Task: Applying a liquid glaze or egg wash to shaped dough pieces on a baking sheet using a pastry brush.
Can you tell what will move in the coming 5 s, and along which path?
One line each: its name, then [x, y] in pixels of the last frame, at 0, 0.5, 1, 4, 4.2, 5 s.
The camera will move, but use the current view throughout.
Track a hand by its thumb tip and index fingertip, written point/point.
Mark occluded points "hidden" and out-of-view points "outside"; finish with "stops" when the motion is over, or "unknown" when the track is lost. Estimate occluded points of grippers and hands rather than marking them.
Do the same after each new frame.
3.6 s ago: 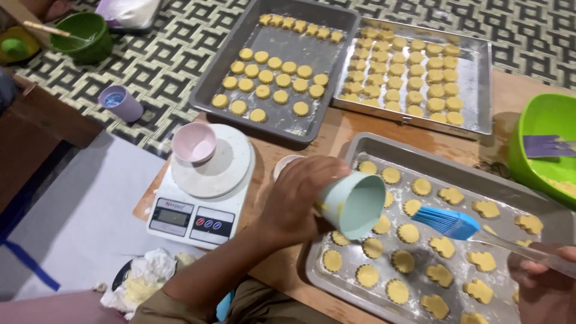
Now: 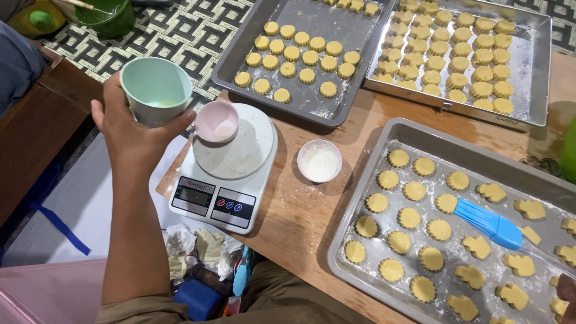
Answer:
mint green plastic cup: [157, 91] [289, 64] [558, 56] outside outside [525, 88]
blue pastry brush with clear handle: hidden [556, 250] outside hidden outside outside
left hand: [189, 115]/[129, 75] [311, 114]/[274, 36] [565, 111]/[562, 17] [341, 78]/[347, 35] [376, 107]/[389, 74] [474, 153]/[487, 65]

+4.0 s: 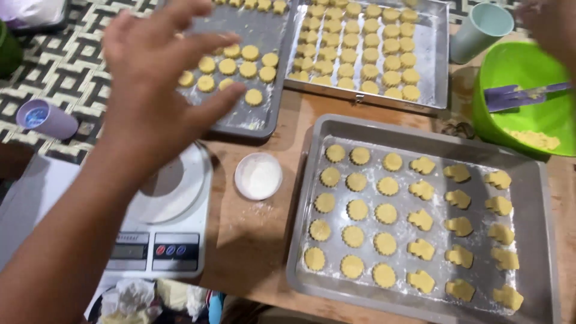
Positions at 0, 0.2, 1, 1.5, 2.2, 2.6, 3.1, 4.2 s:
mint green plastic cup: [480, 32] [480, 32] [423, 64] [359, 98] [359, 99] [360, 108] [379, 134] [513, 4]
blue pastry brush with clear handle: hidden [507, 15] [524, 50] [555, 113] [470, 183] [512, 144] [513, 53] outside
left hand: [242, 87]/[233, 40] [288, 110]/[291, 73] [391, 135]/[382, 47] [358, 156]/[333, 82] [352, 162]/[331, 82] [356, 168]/[333, 89] [358, 182]/[360, 94] [288, 116]/[266, 37]

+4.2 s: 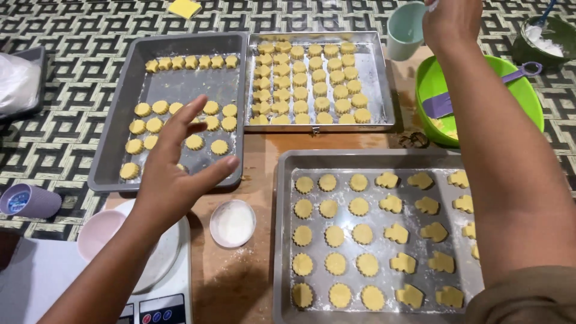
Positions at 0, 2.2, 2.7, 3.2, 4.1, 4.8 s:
mint green plastic cup: [406, 31] [410, 104] stops
blue pastry brush with clear handle: [433, 6] hidden [480, 266] outside outside outside
small pink glaze bowl: [101, 234] [99, 260] [276, 301] [325, 294] [339, 313] [340, 308]
left hand: [234, 161]/[204, 97] [140, 266]/[84, 241] outside/[266, 242] outside/[322, 247] outside/[344, 269] outside/[341, 264]

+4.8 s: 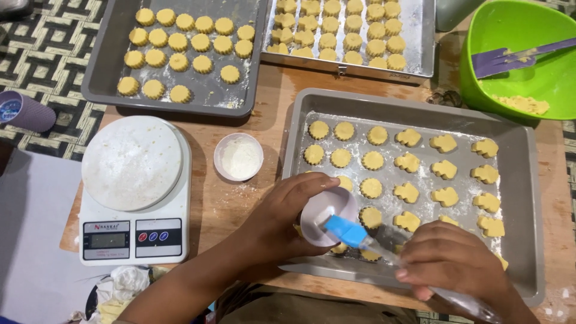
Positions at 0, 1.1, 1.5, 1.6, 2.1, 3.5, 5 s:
blue pastry brush with clear handle: [398, 262] [448, 199] [426, 181] [425, 160] [382, 158] [410, 108] [392, 138]
small pink glaze bowl: [328, 217] [287, 178] [286, 172] [289, 174] [289, 178] stops
left hand: [333, 248]/[336, 183] [314, 207]/[272, 143] [315, 201]/[270, 139] [316, 203]/[273, 140] [315, 206]/[273, 142] stops
right hand: [410, 292]/[400, 272] [459, 193]/[440, 198] [438, 182]/[422, 183] [433, 163]/[420, 162] [386, 177]/[375, 162] [415, 98]/[403, 103] [403, 126]/[390, 133]

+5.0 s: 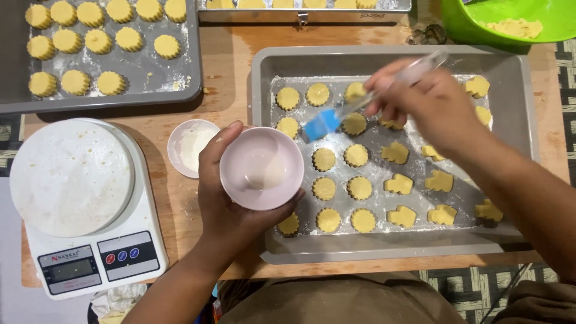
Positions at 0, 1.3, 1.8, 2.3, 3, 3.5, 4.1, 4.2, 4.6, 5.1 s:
blue pastry brush with clear handle: [373, 95] [391, 140] [373, 135] [509, 109] [386, 140] [396, 108] [367, 112] [367, 120] [370, 109] [488, 99]
small pink glaze bowl: [261, 168] [260, 167] [260, 166] [262, 166] [260, 162] [261, 165] [260, 165] [260, 165] [262, 165] [279, 171]
left hand: [299, 195]/[234, 128] [298, 194]/[232, 128] [298, 193]/[233, 128] [299, 195]/[234, 127] [299, 189]/[229, 123] [299, 195]/[232, 126] [299, 194]/[233, 126] [299, 194]/[233, 127] [300, 194]/[234, 126] [310, 205]/[263, 134]
right hand: [385, 79]/[370, 90] [392, 157]/[378, 148] [398, 148]/[366, 140] [562, 111]/[529, 103] [392, 162]/[379, 144] [398, 126]/[384, 112] [374, 132]/[358, 115] [376, 142]/[361, 126] [377, 133]/[361, 114] [526, 100]/[500, 97]

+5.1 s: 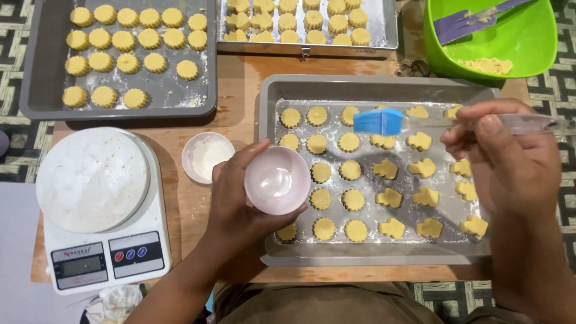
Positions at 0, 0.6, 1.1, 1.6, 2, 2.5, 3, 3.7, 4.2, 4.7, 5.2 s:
blue pastry brush with clear handle: [455, 123] [408, 203] [373, 220] [363, 217] [425, 160] [395, 198] [395, 188] [455, 238] [420, 238] [407, 238] [405, 232]
small pink glaze bowl: [276, 180] [294, 196] [300, 202] [304, 205] [285, 186] [271, 180] [267, 180] [262, 182] [257, 180] stops
left hand: [303, 213]/[264, 146] [310, 224]/[292, 163] [311, 228]/[303, 170] [314, 232]/[307, 173] [307, 220]/[273, 152] [300, 211]/[254, 146] [296, 209]/[249, 145] [293, 207]/[243, 146] [288, 205]/[237, 145] stops
right hand: [484, 125]/[464, 122] [427, 215]/[416, 210] [387, 246]/[375, 233] [383, 242]/[366, 231] [472, 147]/[445, 154] [397, 190]/[391, 214] [397, 180]/[388, 201] [477, 262]/[448, 236] [453, 230]/[435, 239] [437, 226]/[420, 240] [431, 217]/[415, 235]

